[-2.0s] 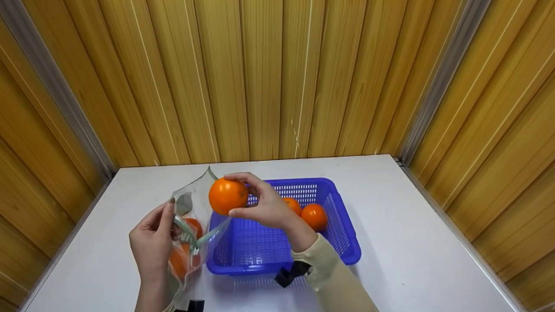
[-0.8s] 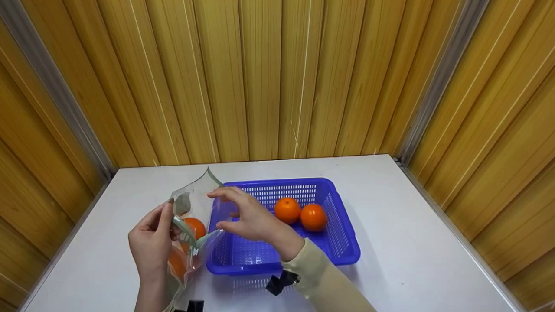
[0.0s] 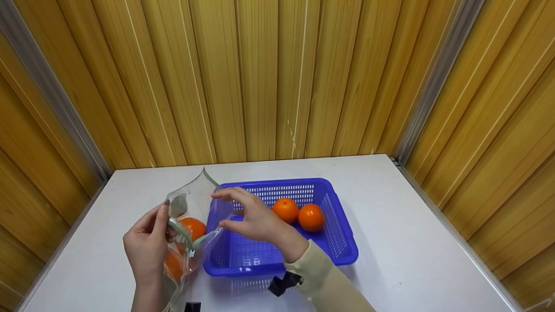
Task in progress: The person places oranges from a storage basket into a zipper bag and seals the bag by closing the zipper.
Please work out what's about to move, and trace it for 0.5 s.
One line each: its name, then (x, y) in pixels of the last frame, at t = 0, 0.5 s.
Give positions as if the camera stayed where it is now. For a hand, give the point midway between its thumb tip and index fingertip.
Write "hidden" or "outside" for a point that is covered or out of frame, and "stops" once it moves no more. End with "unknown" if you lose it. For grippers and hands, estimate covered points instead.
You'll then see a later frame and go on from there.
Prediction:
right hand: (219, 213) (232, 203)

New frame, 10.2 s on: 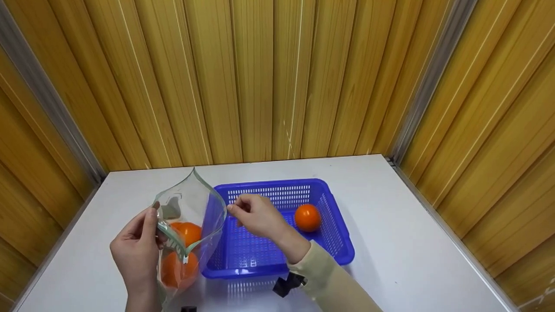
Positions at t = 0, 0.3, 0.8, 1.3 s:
right hand: (235, 215) (243, 207) (256, 195) (275, 195)

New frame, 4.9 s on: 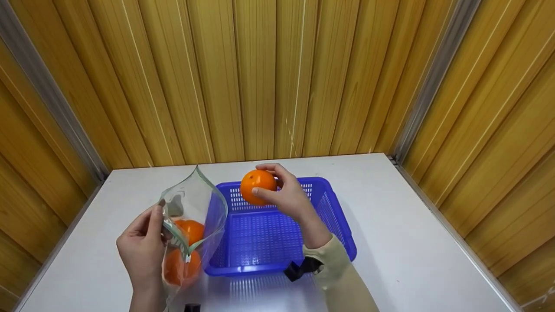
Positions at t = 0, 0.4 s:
orange: (258, 188) (241, 189)
right hand: (259, 182) (241, 184)

